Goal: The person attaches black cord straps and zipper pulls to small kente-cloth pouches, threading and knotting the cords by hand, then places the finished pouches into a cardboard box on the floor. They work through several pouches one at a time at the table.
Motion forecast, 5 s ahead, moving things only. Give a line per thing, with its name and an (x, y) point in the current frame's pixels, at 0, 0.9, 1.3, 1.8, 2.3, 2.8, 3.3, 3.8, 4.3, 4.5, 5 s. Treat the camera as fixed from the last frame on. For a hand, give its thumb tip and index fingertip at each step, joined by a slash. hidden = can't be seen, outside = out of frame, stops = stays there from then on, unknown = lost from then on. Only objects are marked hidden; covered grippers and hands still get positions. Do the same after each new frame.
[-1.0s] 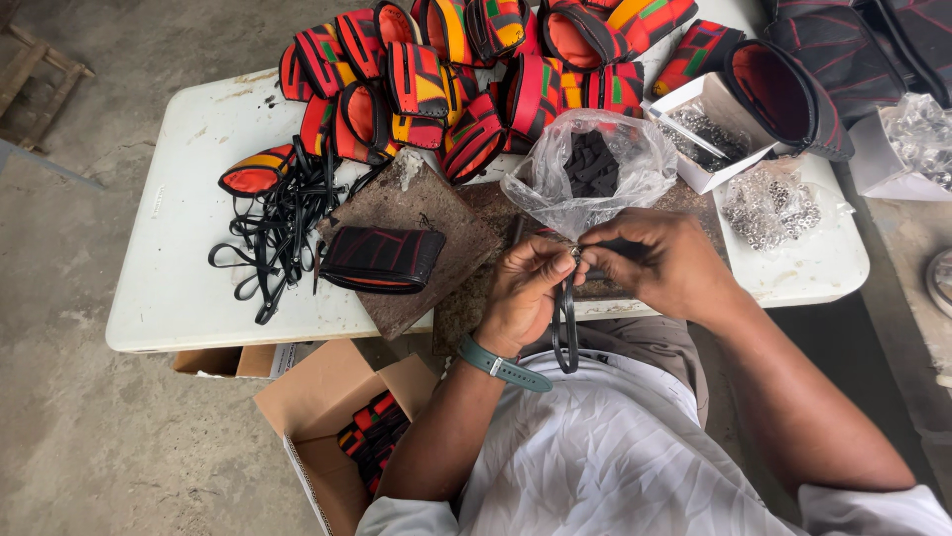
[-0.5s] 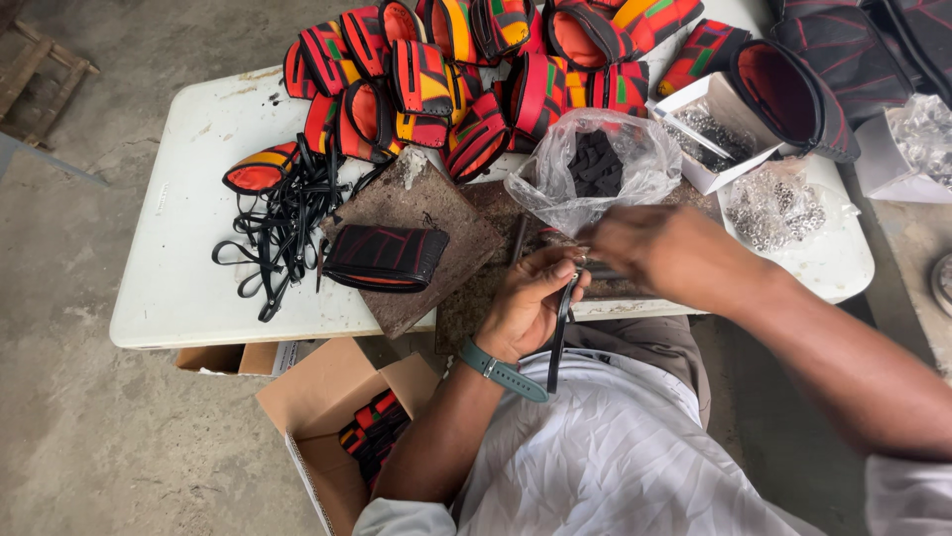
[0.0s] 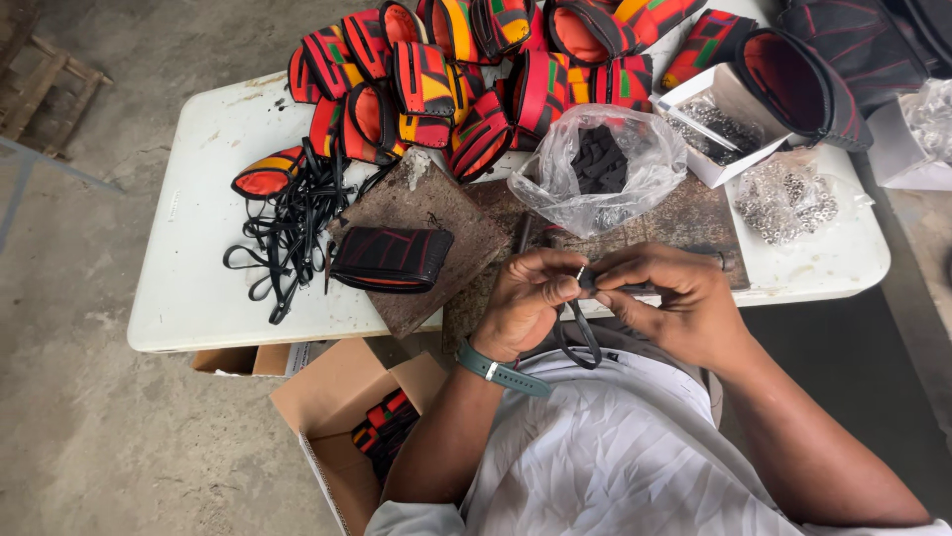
black cord wrist strap with metal ring: (579, 328) (573, 339) (559, 343) (585, 341) (596, 344) (569, 343) (578, 341) (588, 329) (574, 330) (554, 336) (569, 314)
small black leather tab: (586, 278) (589, 274) (589, 279) (590, 286) (598, 306) (603, 286) (595, 295) (601, 284) (592, 289) (587, 287) (610, 239)
left hand: (570, 286)/(578, 262) (573, 293)/(576, 270) (568, 296)/(574, 277) (570, 293)/(577, 268) (588, 321)/(588, 292) (596, 302)/(597, 275) (586, 310)/(588, 280) (591, 304)/(593, 278) (596, 297)/(589, 275) (552, 311)/(545, 286) (432, 265)/(424, 275)
right hand: (607, 300)/(604, 285) (607, 295)/(603, 272) (597, 301)/(590, 288) (616, 307)/(614, 291) (615, 311)/(621, 303) (625, 300)/(624, 291) (623, 305)/(626, 289) (624, 300)/(631, 276) (602, 319)/(601, 277) (591, 279)/(583, 265) (623, 239)/(595, 233)

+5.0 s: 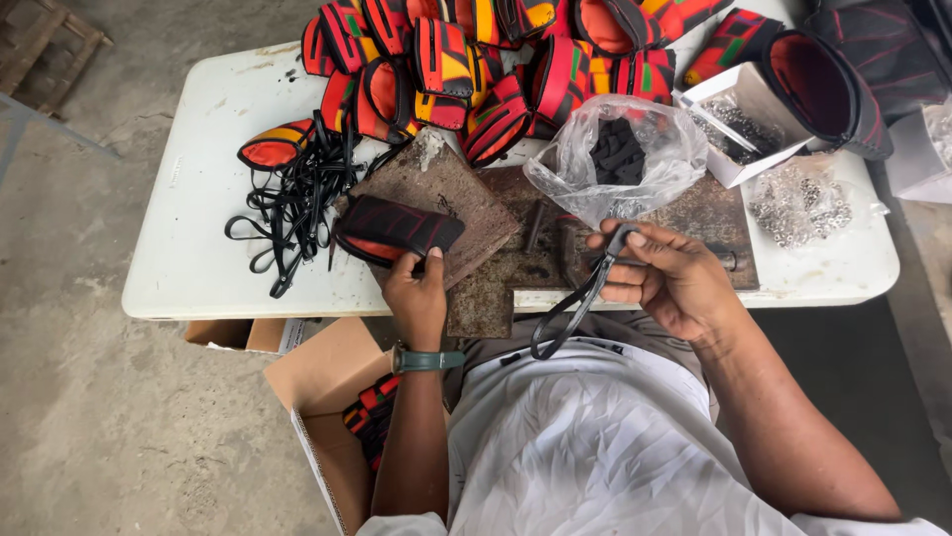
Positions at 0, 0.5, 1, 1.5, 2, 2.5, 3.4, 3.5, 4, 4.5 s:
black cord wrist strap with metal ring: (577, 305) (582, 326) (579, 341) (533, 322) (557, 307) (591, 300) (582, 282) (582, 282) (589, 277) (617, 291)
small black leather tab: (623, 232) (545, 261) (533, 274) (516, 276) (533, 251) (567, 233) (559, 222) (560, 223) (578, 229) (607, 245)
black pouch with red stitching: (397, 232) (502, 219) (515, 221) (532, 223) (550, 207) (581, 202) (570, 193) (571, 192) (582, 170) (566, 184)
left hand: (441, 248)/(431, 258) (502, 258)/(504, 266) (516, 260)/(520, 277) (513, 269)/(517, 262) (522, 237)/(526, 237) (552, 217)/(561, 210) (550, 209)/(560, 197) (550, 213)/(559, 200) (576, 223)/(573, 224) (601, 246)/(594, 250)
right hand: (637, 233)/(609, 226) (556, 265)/(554, 250) (544, 274)/(572, 272) (717, 224)/(695, 215) (747, 123)/(743, 121) (732, 127)/(731, 120) (722, 124)/(739, 115) (720, 125)/(745, 115) (709, 174)/(712, 164) (628, 253)/(665, 217)

